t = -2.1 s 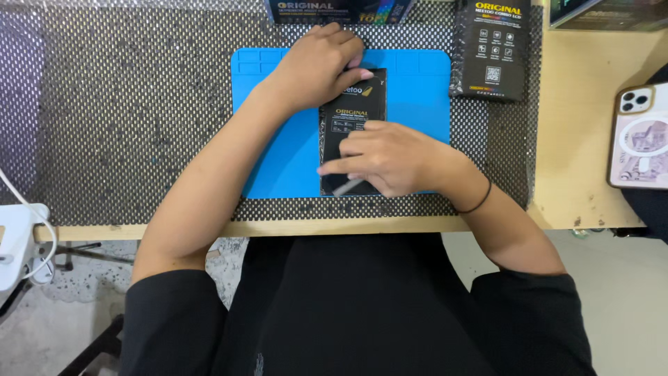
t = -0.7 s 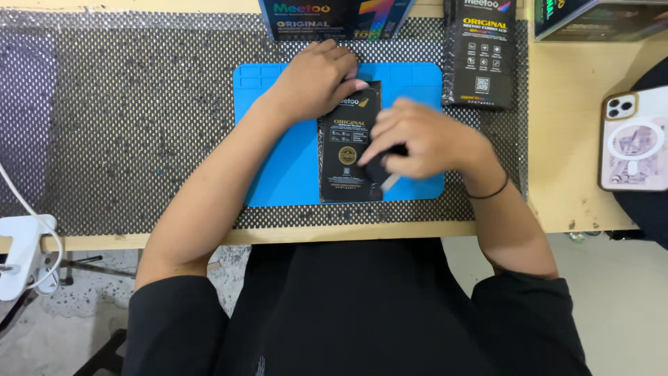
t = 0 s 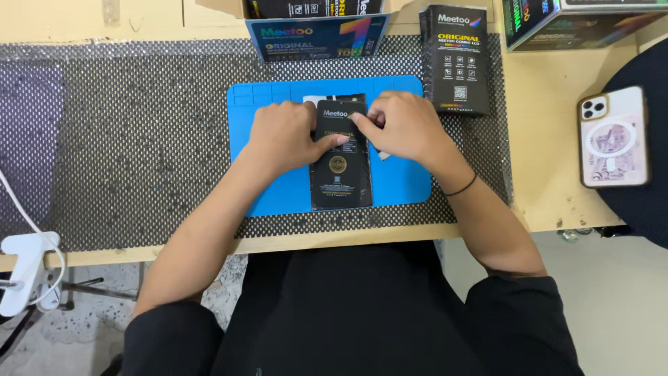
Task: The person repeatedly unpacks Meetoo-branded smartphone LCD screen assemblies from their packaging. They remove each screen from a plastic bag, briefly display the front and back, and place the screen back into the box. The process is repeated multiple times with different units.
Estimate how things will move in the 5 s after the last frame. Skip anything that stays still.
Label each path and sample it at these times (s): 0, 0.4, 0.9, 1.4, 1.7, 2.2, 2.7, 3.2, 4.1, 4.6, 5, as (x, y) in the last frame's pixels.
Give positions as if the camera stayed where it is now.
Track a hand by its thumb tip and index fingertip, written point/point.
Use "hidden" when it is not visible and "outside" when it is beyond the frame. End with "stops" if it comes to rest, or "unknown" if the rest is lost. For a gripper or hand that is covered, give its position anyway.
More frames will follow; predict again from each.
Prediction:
phone LCD screen with black printed film: (339, 154) (342, 151) (334, 136) (318, 81) (364, 39) (375, 33) (371, 39) (378, 33) outside (426, 4) (424, 9)
left hand: (340, 140)/(305, 133) (341, 136)/(310, 130) (352, 118)/(331, 146) (301, 74)/(312, 69) (366, 131)/(361, 98) (365, 146)/(376, 140) (365, 149)/(375, 144) (365, 145)/(376, 143) (395, 206)/(403, 194) (388, 221)/(391, 208) (387, 224)/(390, 208)
right hand: (358, 120)/(376, 131) (356, 116)/(372, 128) (368, 109)/(331, 104) (348, 120)/(338, 108) (378, 103)/(370, 87) (392, 99)/(384, 78) (388, 102)/(380, 82) (389, 95)/(381, 73) (459, 45)/(455, 17) (438, 54)/(433, 25) (438, 54)/(434, 25)

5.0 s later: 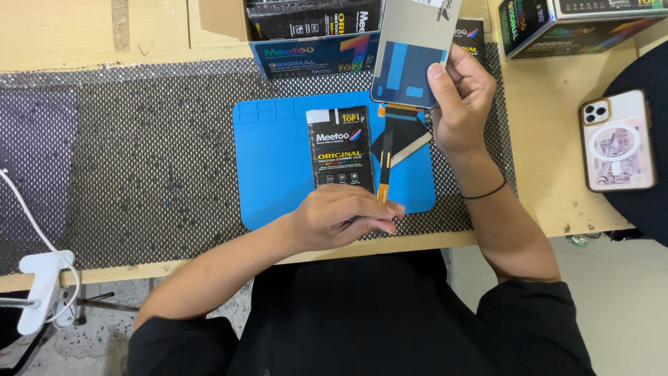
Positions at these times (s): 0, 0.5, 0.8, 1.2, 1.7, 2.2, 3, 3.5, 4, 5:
phone LCD screen with black printed film: (417, 25) (366, 58) (369, 71) (391, 91) (386, 126) (382, 125) (393, 138) (375, 171) (373, 177) (325, 146)
left hand: (390, 234)/(393, 219) (366, 157)/(345, 144) (342, 142)/(296, 110) (332, 125)/(335, 124) (308, 131)/(317, 126) (305, 122)/(312, 128) (321, 117)/(319, 114) (345, 152)/(365, 146) (352, 148)/(367, 148) (329, 141)/(314, 112)
right hand: (434, 67)/(428, 38) (382, 115)/(375, 91) (376, 130)/(371, 97) (426, 93)/(476, 19) (427, 131)/(437, 119) (408, 117)/(429, 119) (428, 149)/(440, 144) (361, 171)/(365, 178) (368, 168)/(362, 182) (364, 121)/(373, 127)

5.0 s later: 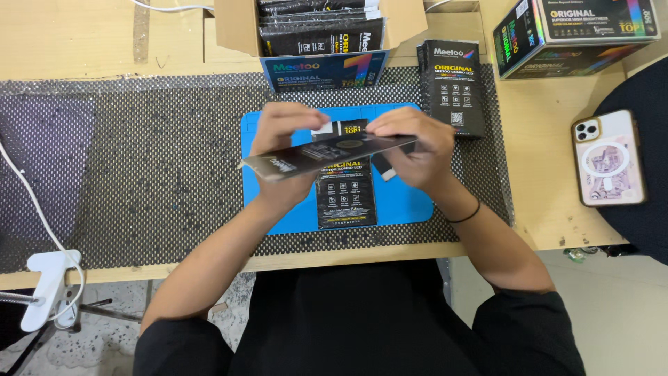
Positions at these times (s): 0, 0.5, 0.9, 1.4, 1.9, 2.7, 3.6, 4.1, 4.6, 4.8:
phone LCD screen with black printed film: (329, 154) (343, 146) (345, 143) (340, 146) (362, 129) (351, 178) (329, 149) (344, 142) (398, 72) (405, 66)
black Meetoo pouch with white label: (344, 173) (344, 173) (344, 173) (344, 173) (344, 173) (344, 173) (344, 173) (344, 173) (341, 181) (327, 171)
left hand: (332, 148)/(319, 122) (317, 137)/(289, 144) (310, 126)/(290, 140) (314, 131)/(287, 143) (352, 144)/(273, 89) (346, 161)/(346, 165) (343, 147)/(339, 153) (328, 123)/(340, 122) (342, 160)/(318, 138) (329, 153)/(328, 126)
right hand: (366, 132)/(374, 137) (386, 124)/(394, 133) (390, 122)/(396, 132) (374, 155)/(395, 140) (379, 134)/(394, 126) (357, 175)/(351, 181) (393, 140)/(342, 107) (357, 146)/(349, 132) (406, 86)/(419, 56) (412, 83)/(432, 56)

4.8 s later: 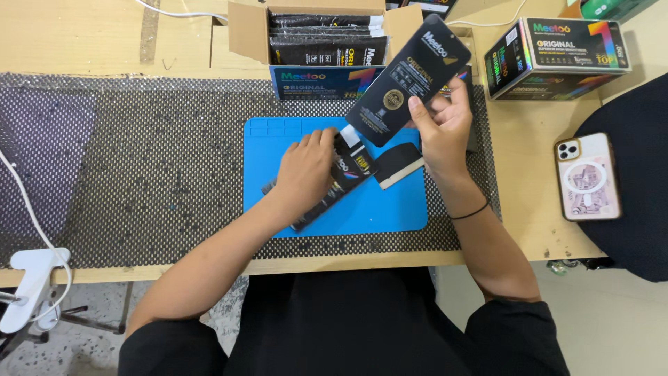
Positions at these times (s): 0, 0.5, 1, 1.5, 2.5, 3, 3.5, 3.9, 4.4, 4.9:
phone LCD screen with black printed film: (408, 81) (449, 73) (463, 78) (472, 82) (368, 119) hidden hidden hidden hidden hidden
black Meetoo pouch with white label: (330, 178) (343, 156) (346, 147) (344, 148) (338, 140) (351, 100) (352, 40) (345, 47) (331, 58) (337, 66)
left hand: (331, 160)/(331, 134) (373, 170)/(339, 103) (375, 163)/(343, 104) (374, 160)/(348, 108) (364, 150)/(324, 101) (319, 106)/(324, 90) (323, 56)/(350, 34) (334, 36)/(325, 38) (325, 36)/(322, 47) (325, 59)/(320, 47)
right hand: (414, 98)/(434, 74) (456, 99)/(491, 77) (461, 107)/(512, 84) (470, 113)/(527, 92) (369, 156)/(379, 107) (401, 123)/(423, 83) (398, 118)/(410, 88) (365, 87)/(362, 69) (361, 31)/(356, 29) (356, 44)/(356, 35)

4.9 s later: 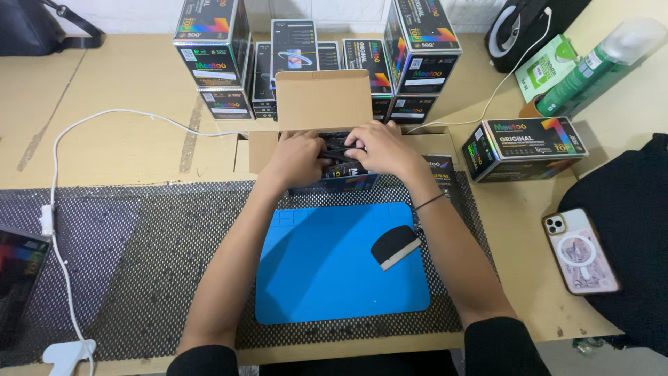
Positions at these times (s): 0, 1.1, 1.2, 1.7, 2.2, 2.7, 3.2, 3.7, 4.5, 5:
black Meetoo bubble pouch: (443, 182) (443, 182) (443, 182) (443, 182) (443, 182) (441, 192) (462, 191) (403, 230) (340, 227) (338, 237)
left hand: (326, 165)/(322, 156) (316, 160)/(309, 153) (318, 160)/(312, 151) (320, 155)/(315, 153) (330, 157)/(326, 140) (364, 219)/(362, 195) (357, 242)/(354, 229) (391, 290)/(360, 196) (329, 253)/(331, 198) (329, 250)/(343, 207)
right hand: (350, 153)/(350, 146) (345, 151)/(348, 151) (345, 152)/(349, 151) (340, 150)/(343, 151) (339, 163)/(340, 135) (436, 190)/(455, 170) (454, 190)/(471, 180) (376, 248)/(397, 198) (387, 228)/(380, 220) (373, 246)/(371, 241)

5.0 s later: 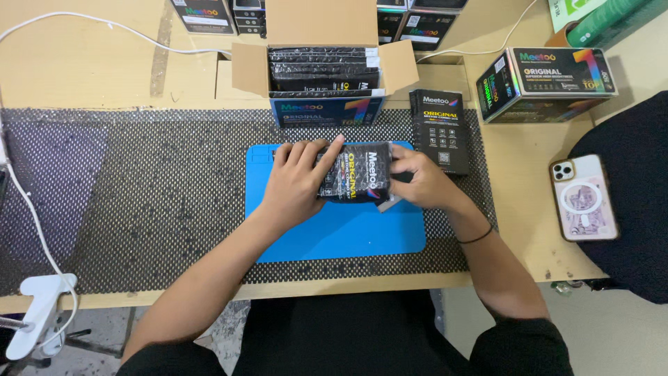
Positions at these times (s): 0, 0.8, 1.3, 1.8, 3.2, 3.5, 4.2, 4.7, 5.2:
black Meetoo bubble pouch: (336, 172) (309, 169) stops
phone LCD screen with silver back: hidden (407, 163) (337, 140) (363, 125) (362, 120) (359, 120) (380, 103) (417, 79) (394, 90)
left hand: (323, 189)/(341, 141) (350, 194)/(351, 155) (320, 164)/(332, 151) (359, 199)/(355, 177) (355, 196)/(355, 198) (359, 195)/(354, 190) (365, 206)/(368, 182) (378, 231)/(370, 194) (383, 248)/(387, 243)
right hand: (373, 186)/(370, 180) (453, 122)/(434, 134) (354, 198)/(349, 188) (376, 188)/(370, 179) (373, 188)/(366, 169) (369, 188)/(362, 167) (394, 171)/(388, 154) (419, 147)/(420, 128) (404, 151)/(403, 130)

